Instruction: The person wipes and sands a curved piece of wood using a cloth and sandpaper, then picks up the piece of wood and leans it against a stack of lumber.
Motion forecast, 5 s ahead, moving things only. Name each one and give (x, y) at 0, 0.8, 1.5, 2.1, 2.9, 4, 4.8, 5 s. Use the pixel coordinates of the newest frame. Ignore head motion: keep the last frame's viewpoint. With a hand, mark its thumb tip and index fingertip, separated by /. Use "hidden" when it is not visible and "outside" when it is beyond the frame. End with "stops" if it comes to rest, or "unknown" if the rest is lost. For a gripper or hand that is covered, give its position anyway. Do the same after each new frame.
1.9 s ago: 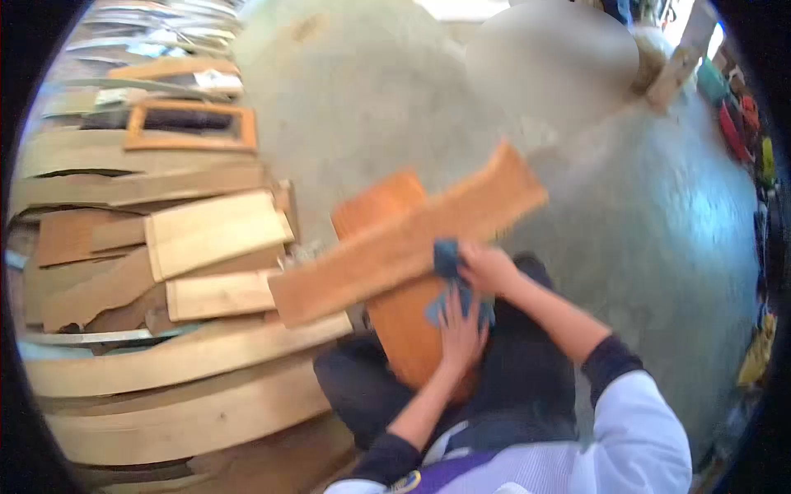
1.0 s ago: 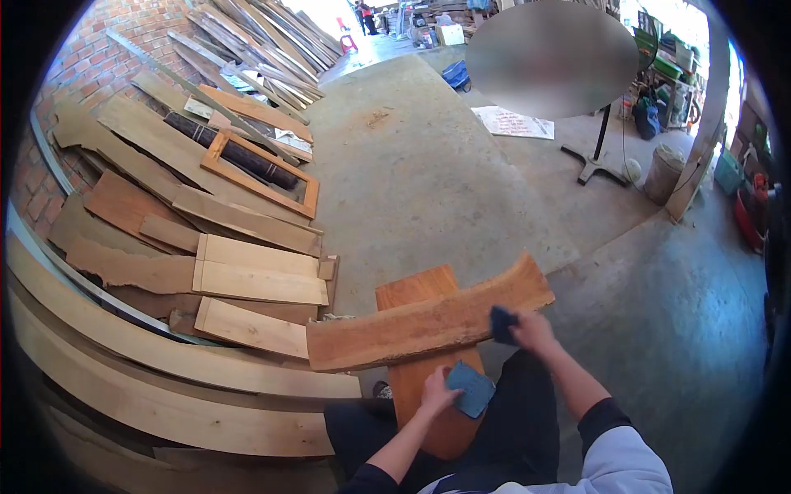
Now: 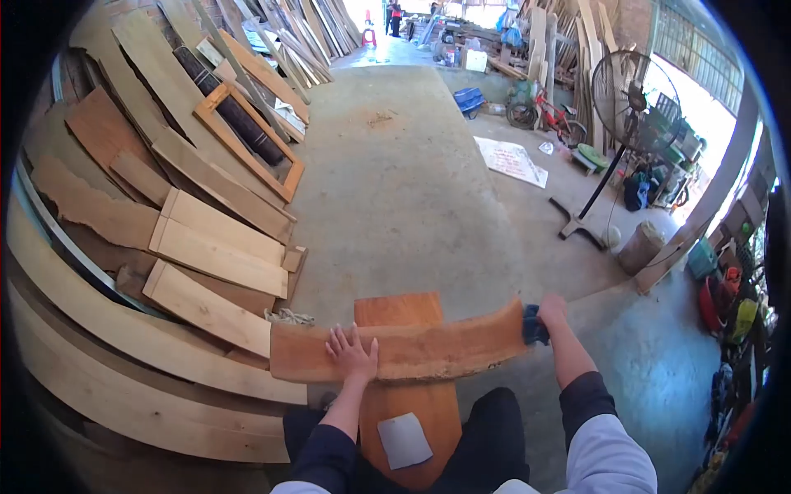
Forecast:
blue cloth: (533, 325) (534, 320) (480, 335) (456, 342) (397, 345) (324, 362) (331, 364) (274, 359)
left hand: (375, 340)/(352, 323) (371, 341)/(351, 324) (371, 340)/(351, 324) (370, 341)/(350, 325) (398, 361)/(391, 331) (306, 369)/(305, 348) (315, 363)/(317, 352) (263, 362)/(257, 346)
right hand: (534, 316)/(543, 309) (539, 310)/(548, 309) (487, 328)/(494, 321) (452, 336)/(459, 330) (400, 319)/(398, 332) (417, 337)/(428, 318) stops

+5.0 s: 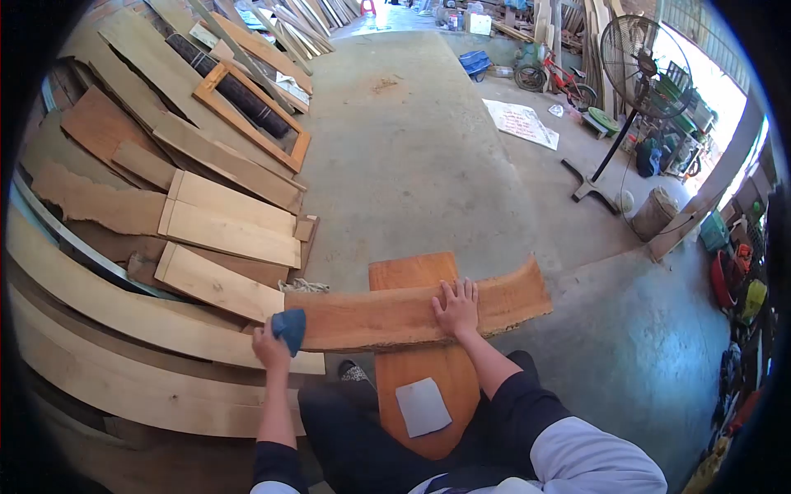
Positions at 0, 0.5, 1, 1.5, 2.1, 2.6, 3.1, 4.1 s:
blue cloth: (289, 330) (381, 327) (342, 300) (306, 295) (289, 333) (404, 344) (378, 336) (392, 344)
left hand: (279, 333)/(272, 317) (361, 329)/(365, 309) (362, 308)/(362, 286) (317, 294)/(305, 288) (282, 342)/(272, 321) (388, 358)/(406, 336) (385, 349)/(386, 323) (375, 357)/(387, 338)

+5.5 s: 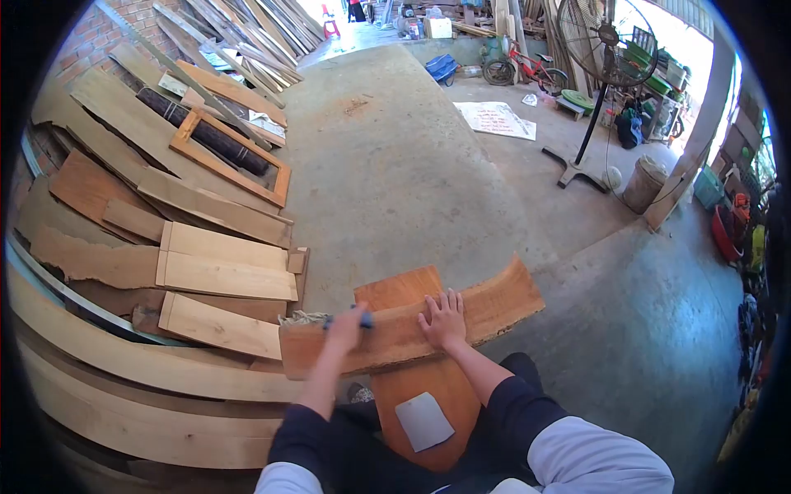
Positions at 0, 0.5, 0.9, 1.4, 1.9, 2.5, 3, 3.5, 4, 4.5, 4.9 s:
curved live-edge wooden plank: (413, 332) (419, 329) (418, 332) hidden hidden (412, 334) (414, 333) (412, 334) (410, 335) (416, 360) (408, 350)
blue cloth: (353, 321) (414, 309) (380, 330) (486, 277) (462, 308) (527, 324) (551, 302) (548, 305) (554, 303) (561, 309) (553, 290)
left hand: (357, 319)/(365, 305) (426, 309)/(420, 300) (382, 339)/(368, 322) unknown
right hand: (421, 315)/(429, 294) (416, 332)/(425, 296) (398, 331)/(389, 321) (501, 274)/(498, 274) (473, 319)/(467, 307) (539, 324)/(530, 318) (550, 304)/(550, 304) (541, 293)/(534, 293) (543, 290)/(541, 293) (551, 302)/(564, 306) (550, 281)/(560, 284)

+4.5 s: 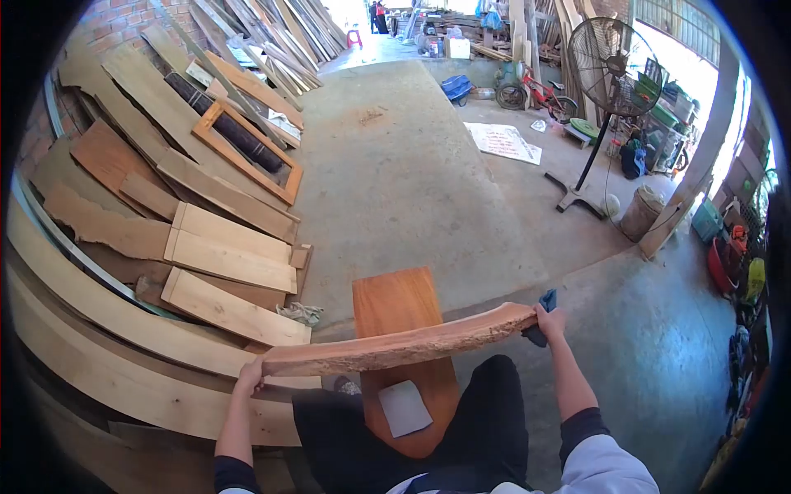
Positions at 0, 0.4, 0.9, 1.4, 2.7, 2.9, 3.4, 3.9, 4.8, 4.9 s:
curved live-edge wooden plank: (403, 347) (397, 335) (398, 322) (395, 319) (399, 331) stops
blue cloth: (543, 315) (536, 296) (526, 278) (523, 273) (518, 296) (505, 267) (483, 284) (421, 315) (490, 325) (532, 322)
left hand: (262, 353)/(263, 375) (257, 333)/(262, 360) (261, 317)/(262, 328) (257, 310)/(268, 320) (277, 320)/(275, 340) (286, 318)/(274, 320) (353, 317)/(337, 308) unknown
right hand: (533, 307)/(547, 314) (533, 286)/(543, 291) (526, 270)/(534, 279) (523, 267)/(529, 274) (513, 280)/(521, 286) (506, 272)/(511, 278) (486, 293)/(494, 283) (424, 315)/(429, 304) (501, 319)/(501, 311) (543, 317)/(550, 313)

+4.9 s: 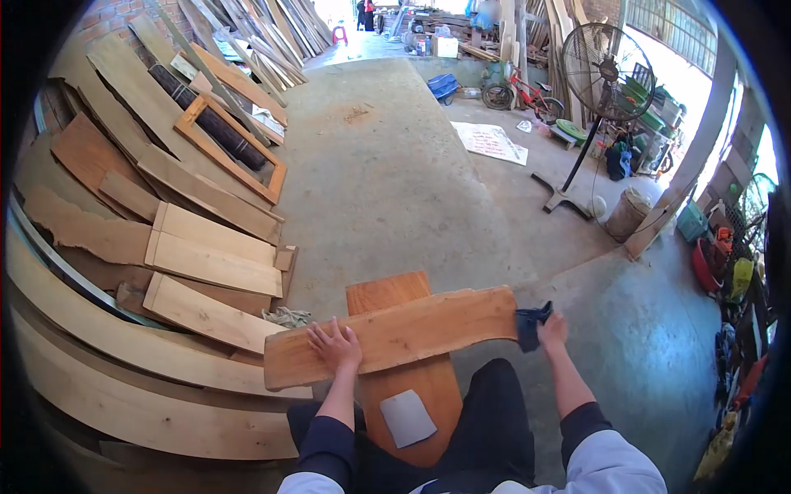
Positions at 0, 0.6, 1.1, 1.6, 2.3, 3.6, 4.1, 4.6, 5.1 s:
blue cloth: (531, 326) (424, 323) (401, 316) (539, 280) (531, 284) (431, 327) (395, 361) (482, 318) (483, 286)
right hand: (542, 321)/(549, 317) (431, 312)/(438, 311) (393, 324)/(402, 316) (531, 282)/(533, 278) (531, 282)/(534, 280) (448, 345)/(429, 337) (401, 381)/(387, 373) (476, 333)/(469, 320) (475, 296)/(476, 291)

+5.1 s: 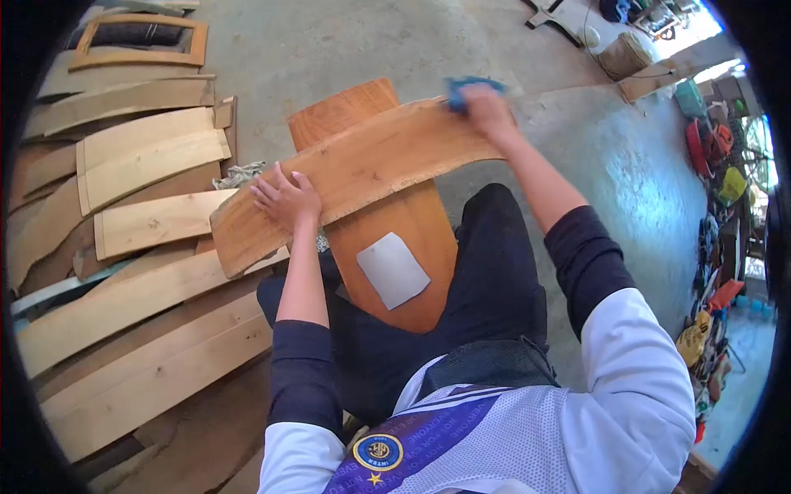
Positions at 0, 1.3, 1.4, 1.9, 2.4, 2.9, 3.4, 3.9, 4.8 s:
blue cloth: (470, 93) (393, 154) (420, 143) (336, 175) (311, 177) (270, 185) (221, 248) (378, 177) (331, 189)
left hand: (294, 173)/(273, 163) (295, 173)/(274, 163) (295, 173)/(274, 163) (377, 209)/(331, 182) (308, 189)/(288, 185) (289, 191)/(279, 177) (209, 253)/(203, 257) (372, 207)/(371, 180) (318, 199)/(310, 190)
right hand: (460, 104)/(461, 98) (412, 173)/(396, 154) (444, 163)/(436, 150) (347, 189)/(352, 180) (374, 133)/(378, 109) (378, 145)/(385, 114) stops

